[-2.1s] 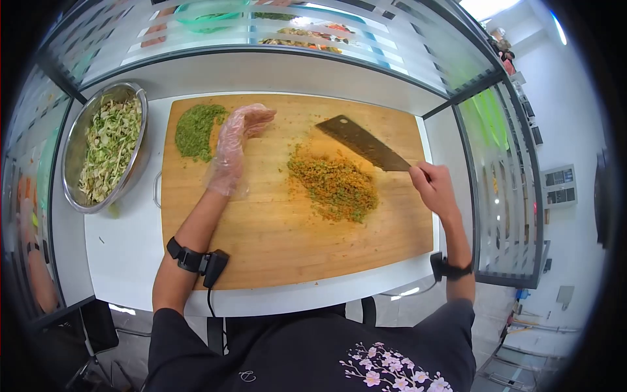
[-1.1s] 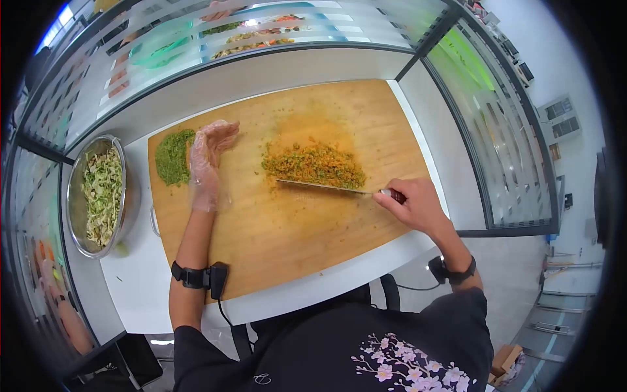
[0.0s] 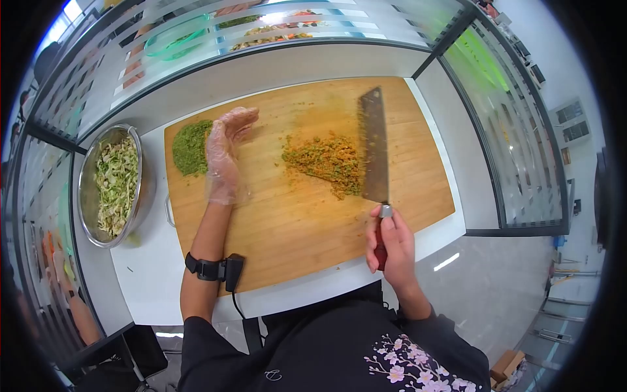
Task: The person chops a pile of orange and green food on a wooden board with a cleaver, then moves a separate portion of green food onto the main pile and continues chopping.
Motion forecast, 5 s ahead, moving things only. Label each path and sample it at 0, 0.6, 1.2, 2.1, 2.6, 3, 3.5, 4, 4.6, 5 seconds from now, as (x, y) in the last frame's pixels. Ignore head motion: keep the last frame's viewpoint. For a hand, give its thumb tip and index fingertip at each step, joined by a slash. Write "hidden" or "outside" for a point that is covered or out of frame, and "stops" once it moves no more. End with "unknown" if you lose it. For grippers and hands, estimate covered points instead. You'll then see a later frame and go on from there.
cleaver with red handle: (375, 157) (325, 170) (321, 175) (329, 229) (372, 251) (370, 183) (436, 197) (385, 185) (385, 172) (407, 163)
left hand: (214, 123)/(242, 110) (159, 140)/(189, 113) (160, 142)/(188, 115) (162, 141)/(188, 116) (166, 140)/(192, 117) (165, 141)/(190, 119) (171, 140)/(197, 119) stops
right hand: (384, 218)/(367, 215) (345, 223)/(329, 226) (345, 232)/(333, 236) (386, 240)/(379, 251) (418, 247)/(413, 251) (424, 194)/(420, 201) (442, 241)/(426, 239) (394, 232)/(376, 228) (416, 215)/(400, 218) (422, 200)/(412, 208)

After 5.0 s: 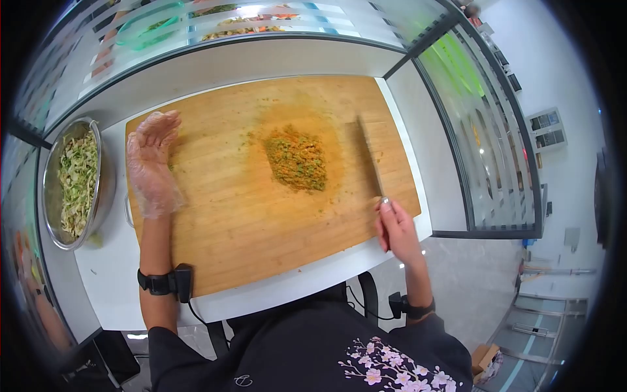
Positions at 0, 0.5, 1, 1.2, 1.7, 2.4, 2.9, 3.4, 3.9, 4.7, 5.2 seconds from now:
cleaver with red handle: (372, 165) (402, 156) (360, 165) (368, 192) (344, 208) (363, 108) (353, 112) (338, 128) (279, 85) (249, 85) (282, 109)
right hand: (387, 202)/(376, 211) (413, 188)/(402, 195) (385, 216)/(370, 223) (407, 237)/(394, 242) (395, 224)/(387, 223) (389, 137)/(390, 152) (385, 147)/(392, 159) (379, 149)/(387, 155) (316, 90)/(333, 91) (286, 80)/(310, 80) (316, 99)/(339, 95)

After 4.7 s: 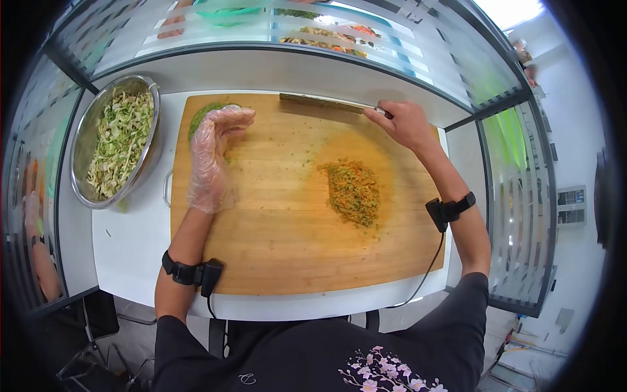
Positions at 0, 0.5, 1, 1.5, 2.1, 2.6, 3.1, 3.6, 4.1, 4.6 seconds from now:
cleaver with red handle: (329, 104) (356, 140) (289, 167) (312, 184) (266, 196) (270, 197) (324, 196) (308, 184) (290, 152) (338, 197)
left hand: (206, 123)/(238, 115) (202, 122)/(234, 115) (187, 125)/(217, 109) (189, 125)/(218, 110) (181, 123)/(210, 105) (183, 124)/(212, 106) (186, 123)/(214, 106) (184, 124)/(212, 107) (186, 124)/(213, 107) (190, 124)/(217, 108)
right hand: (368, 113)/(387, 119) (392, 142)/(411, 143) (307, 208)/(296, 219) (311, 221)/(298, 225) (277, 241)/(266, 245) (281, 251)/(270, 256) (322, 244)/(308, 245) (310, 229)/(298, 233) (280, 185)/(267, 196) (327, 237)/(315, 234)

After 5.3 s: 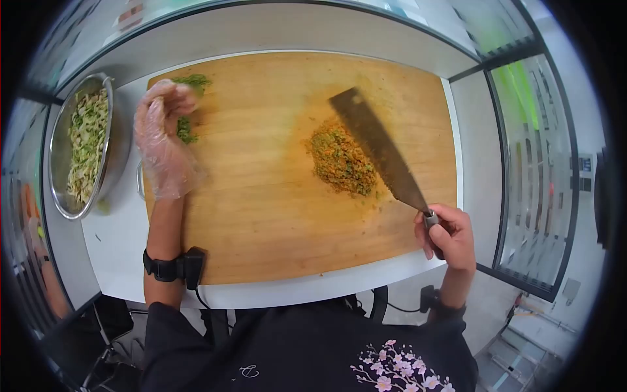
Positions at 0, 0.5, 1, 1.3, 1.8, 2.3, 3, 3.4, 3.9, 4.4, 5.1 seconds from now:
cleaver with red handle: (384, 159) (351, 211) (364, 205) (374, 204) (389, 200) (387, 195) (401, 187) (390, 187) (392, 181) stops
left hand: (157, 101)/(171, 86) (180, 97)/(189, 101) (323, 181)/(300, 156) (365, 213)/(345, 190) (367, 208)/(347, 194) (368, 199)/(353, 182) (383, 196)/(369, 176) (380, 194)/(359, 177) (378, 188)/(359, 172) stops
right hand: (429, 226)/(416, 219) (412, 244)/(405, 232) (421, 219)/(411, 215) (421, 213)/(416, 209) (401, 195)/(417, 208) (412, 180)/(420, 199) (419, 170)/(421, 190) (421, 168)/(424, 189) (398, 334)/(404, 344) (402, 343)/(414, 341) (407, 347)/(408, 366)

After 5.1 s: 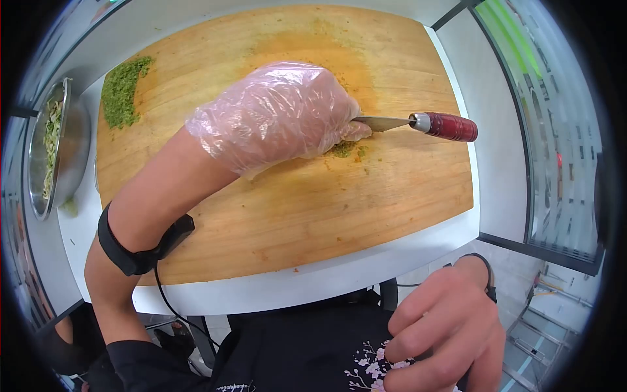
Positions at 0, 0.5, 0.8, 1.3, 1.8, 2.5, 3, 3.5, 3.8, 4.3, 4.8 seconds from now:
cleaver with red handle: (375, 123) (382, 117) (395, 122) (378, 121) (385, 127) (392, 131) (386, 124) (376, 118) (366, 117) stops
left hand: (356, 133)/(324, 120) (361, 128)/(321, 120) (368, 132)/(335, 121) (356, 130)/(322, 115) (364, 138)/(329, 125) (371, 141)/(331, 127) (358, 134)/(318, 118) (358, 127)/(329, 105) (352, 128)/(316, 113) (349, 124)/(317, 108) (348, 123)/(326, 107)
right hand: outside (420, 83)/(427, 122) (428, 92)/(429, 131) (423, 91)/(436, 134) (426, 97)/(431, 134) (428, 106)/(430, 142) (418, 98)/(425, 135) (417, 91)/(427, 124) (425, 86)/(442, 123) (422, 84)/(437, 120) (420, 87)/(432, 115)

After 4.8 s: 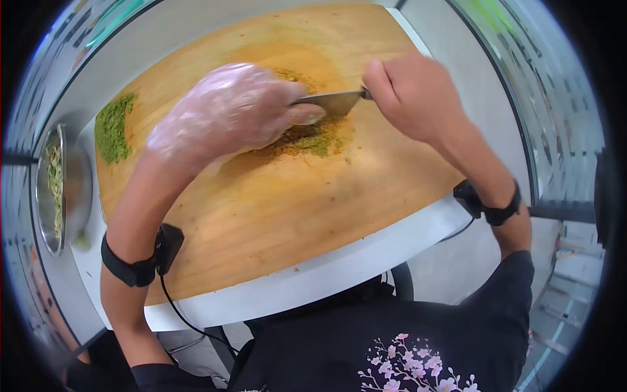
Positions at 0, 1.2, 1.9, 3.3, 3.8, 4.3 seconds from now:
cleaver with red handle: (329, 104) (329, 91) (340, 91) (337, 92) (339, 96) (335, 89)
left hand: (310, 116)/(289, 107) (308, 102)/(280, 100) (311, 106)/(287, 100) (316, 104)/(280, 103) (322, 108)/(289, 101) (319, 101)/(283, 99)
right hand: (374, 65)/(397, 90) (372, 49)/(394, 84) (374, 55)/(391, 85) (369, 47)/(388, 80) (374, 53)/(390, 83) (423, 27)/(404, 46)

